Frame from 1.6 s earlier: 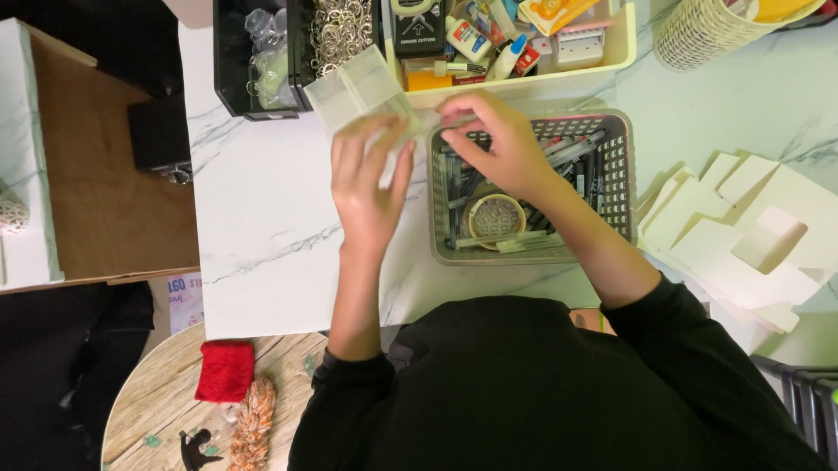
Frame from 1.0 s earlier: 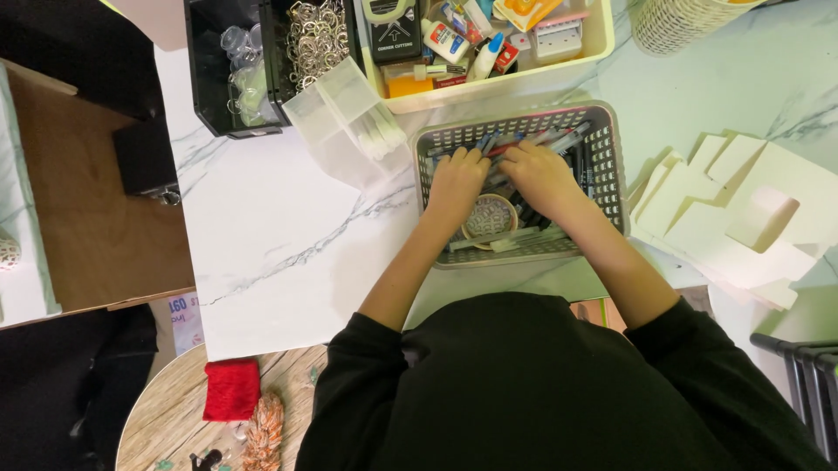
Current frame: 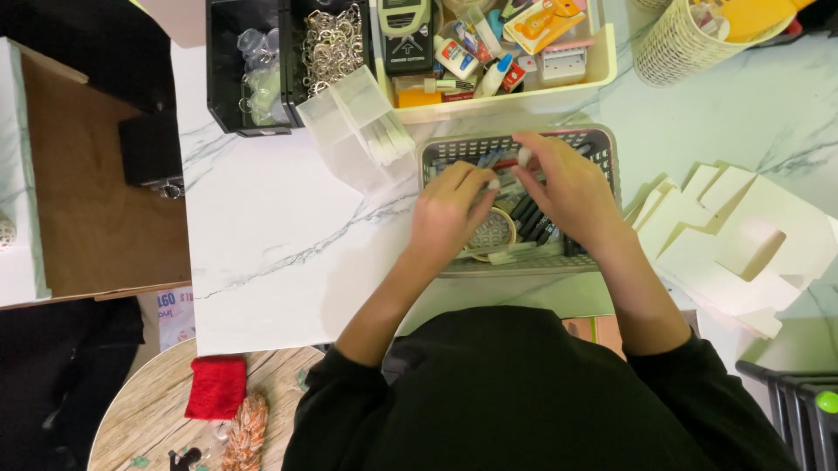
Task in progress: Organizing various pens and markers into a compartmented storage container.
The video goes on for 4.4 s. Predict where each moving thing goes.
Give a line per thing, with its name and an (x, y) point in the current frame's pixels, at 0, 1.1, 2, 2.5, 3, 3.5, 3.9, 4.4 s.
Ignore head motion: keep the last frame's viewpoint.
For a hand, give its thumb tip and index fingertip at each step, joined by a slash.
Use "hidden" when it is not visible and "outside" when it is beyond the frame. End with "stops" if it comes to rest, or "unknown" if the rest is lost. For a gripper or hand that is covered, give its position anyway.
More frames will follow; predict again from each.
white translucent pen: (492, 186) (355, 151) hidden hidden hidden hidden hidden hidden
white translucent pen: (525, 157) (365, 139) (367, 135) (480, 138) (560, 170) (590, 191) (580, 192) (567, 191)
white translucent pen: hidden hidden hidden hidden hidden (563, 183) (555, 191) (475, 201)
left hand: (491, 192)/(489, 180) (361, 167)/(350, 148) (379, 161)/(358, 136) (442, 197)/(438, 187) (527, 191)/(532, 174) (529, 191)/(541, 178) (537, 214)/(545, 199) (459, 215)/(463, 200)
right hand: (516, 175)/(519, 144) (382, 172)/(358, 152) (405, 152)/(390, 134) (515, 140)/(513, 126) (578, 172)/(583, 164) (604, 183)/(607, 175) (602, 178)/(604, 170) (600, 175)/(602, 166)

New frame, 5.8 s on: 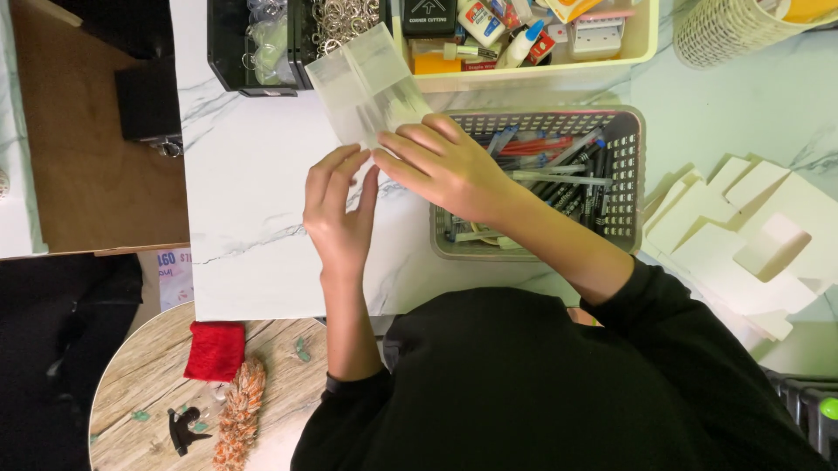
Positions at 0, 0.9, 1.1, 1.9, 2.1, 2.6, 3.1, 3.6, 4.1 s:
white translucent pen: hidden hidden hidden (476, 203) (391, 282) (349, 148) hidden hidden hidden
white translucent pen: hidden hidden hidden (501, 195) (465, 190) (368, 146) hidden hidden hidden
left hand: (373, 169)/(364, 151) (471, 205)/(476, 199) (471, 177)/(474, 159) (478, 212)/(477, 190) (434, 255)/(422, 244) (361, 182)/(354, 176) (471, 211)/(467, 200) (534, 253)/(525, 238) (534, 252)/(528, 231)
right hand: (402, 171)/(381, 150) (498, 234)/(499, 227) (509, 221)/(508, 218) (509, 187)/(511, 167) (487, 220)/(491, 210) (399, 186)/(382, 170) (485, 204)/(476, 190) (563, 248)/(558, 232) (553, 246)/(540, 227)

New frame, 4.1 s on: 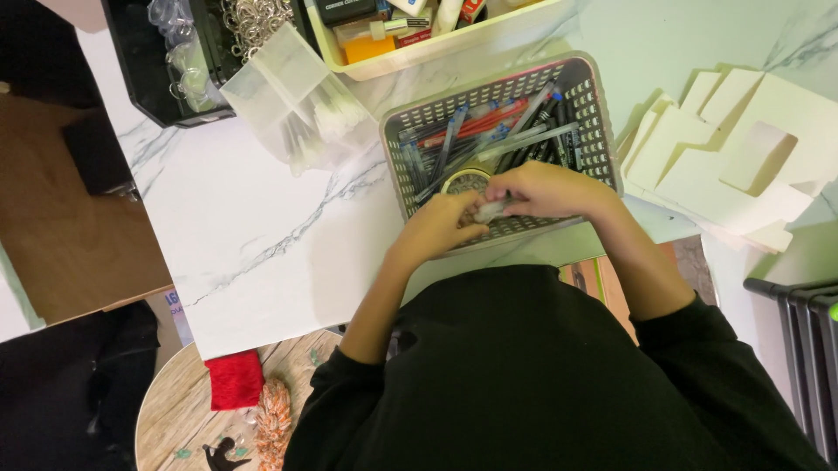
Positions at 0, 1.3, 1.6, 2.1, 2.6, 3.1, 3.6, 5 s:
white translucent pen: (471, 216) (282, 199) hidden hidden hidden hidden hidden hidden
white translucent pen: (491, 209) (286, 178) hidden hidden hidden hidden hidden hidden
white translucent pen: hidden hidden hidden hidden hidden (459, 120) (353, 189) (251, 161)
white translucent pen: (530, 141) hidden hidden hidden (516, 174) (534, 133) (419, 154) (295, 144)
left hand: (487, 232)/(478, 211) (303, 217)/(279, 200) (413, 214)/(402, 198) (482, 158)/(486, 151) (484, 147)/(488, 143) (463, 143)/(462, 140) (349, 224)/(333, 209) (264, 182)/(239, 157)
right hand: (506, 221)/(490, 204) (313, 205)/(286, 187) (421, 182)/(401, 163) (505, 172)/(500, 155) (532, 171)/(531, 164) (535, 147)/(545, 126) (419, 156)/(422, 144) (335, 172)/(304, 163)

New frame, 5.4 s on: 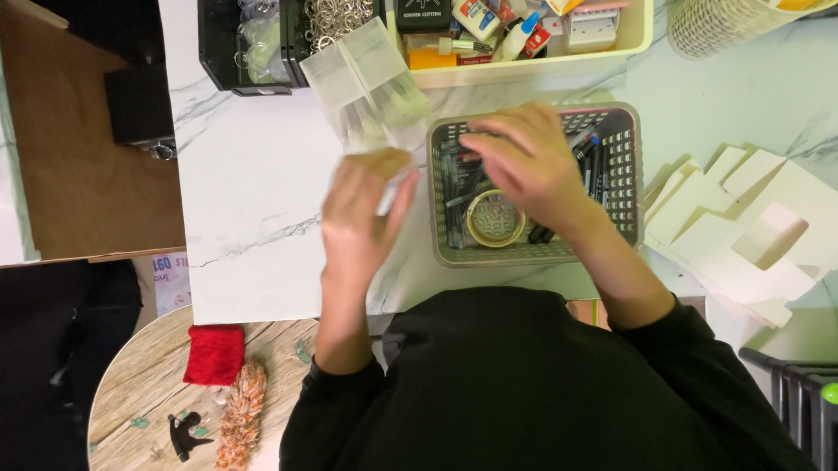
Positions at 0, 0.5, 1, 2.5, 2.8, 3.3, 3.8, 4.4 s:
white translucent pen: hidden hidden hidden (627, 154) (604, 158) (442, 144) (333, 135) hidden
left hand: (407, 168)/(392, 150) (515, 181)/(516, 174) (515, 164)/(526, 146) (526, 214)/(513, 172) (525, 224)/(520, 184) (433, 193)/(439, 181) (358, 177)/(321, 140) (337, 165)/(325, 153)
right hand: (485, 154)/(470, 139) (548, 181)/(545, 174) (541, 197)/(539, 194) (637, 156)/(648, 150) (616, 159)/(628, 146) (485, 199)/(498, 182) (350, 168)/(340, 150) (385, 137)/(380, 121)

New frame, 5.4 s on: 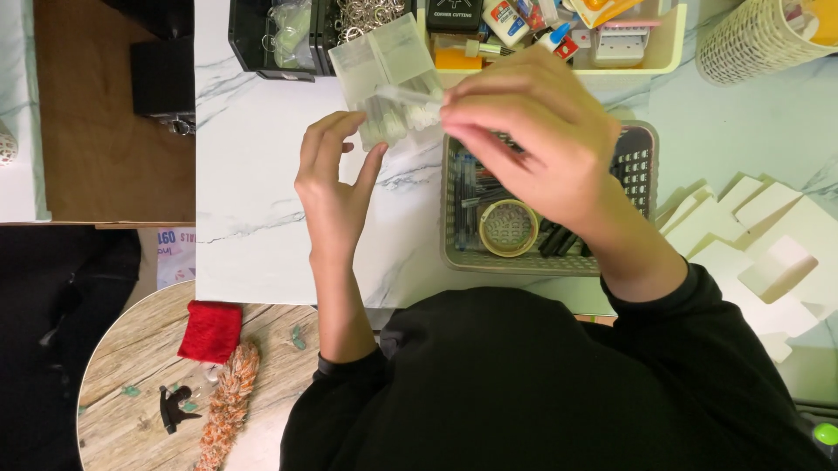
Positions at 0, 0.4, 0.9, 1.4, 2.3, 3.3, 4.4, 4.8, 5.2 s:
white translucent pen: (411, 98) (365, 125) hidden hidden hidden hidden hidden hidden hidden
blue capped pen: hidden hidden hidden hidden hidden hidden (454, 145) (436, 136) (436, 136)
left hand: (382, 145)/(361, 117) (379, 161)/(359, 115) (393, 141)/(389, 121) (406, 144)/(394, 112) (522, 212)/(533, 188) (501, 212)/(503, 200) (448, 172)/(452, 152) (468, 193)/(469, 181) (464, 184)/(470, 159)
right hand: (436, 118)/(447, 110) (390, 167)/(367, 148) (430, 128)/(426, 110) (429, 129)/(436, 104) (566, 196)/(564, 178) (520, 200)/(524, 190) (457, 161)/(452, 132) (490, 164)/(489, 154) (484, 187)/(482, 160)

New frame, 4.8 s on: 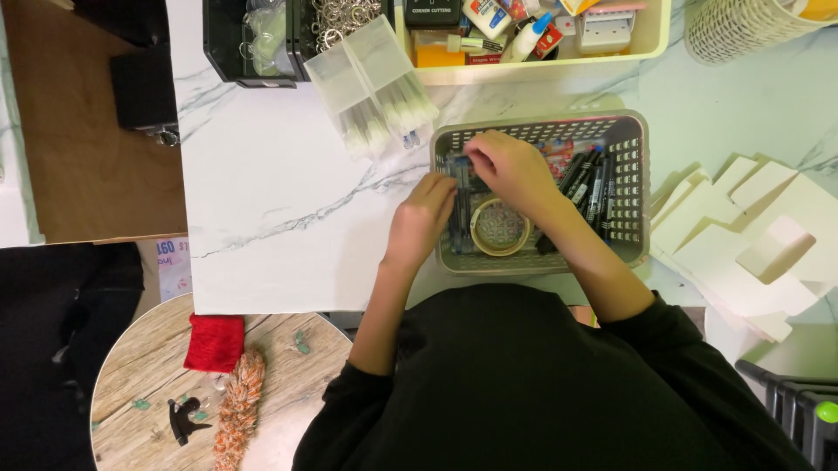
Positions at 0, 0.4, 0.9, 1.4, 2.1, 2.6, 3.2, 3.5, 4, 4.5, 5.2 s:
blue capped pen: hidden hidden hidden (458, 205) (424, 180) (402, 147) (402, 139) stops
blue capped pen: hidden hidden hidden (471, 194) (471, 151) (425, 139) (424, 130) stops
blue capped pen: hidden hidden hidden hidden (449, 213) (449, 213) (449, 213) (454, 200) (462, 179) (488, 199) (504, 189)
left hand: (452, 193)/(452, 181) (449, 183)/(453, 156) (441, 194)/(449, 184) (451, 213)/(462, 191) (431, 201)/(429, 183) (419, 178)/(403, 158) (432, 192)/(431, 181) (448, 193)/(450, 180) (444, 195)/(441, 159) (468, 245)/(456, 232) (438, 252)/(448, 254)
right hand: (473, 161)/(471, 151) (469, 184)/(466, 157) (480, 207)/(472, 206) (498, 194)/(483, 186) (450, 149)/(452, 141) (429, 157)/(434, 131) (461, 232)/(463, 230) (464, 223)/(459, 222) (455, 181)/(454, 158) (495, 186)/(500, 165) (516, 168)/(517, 149)

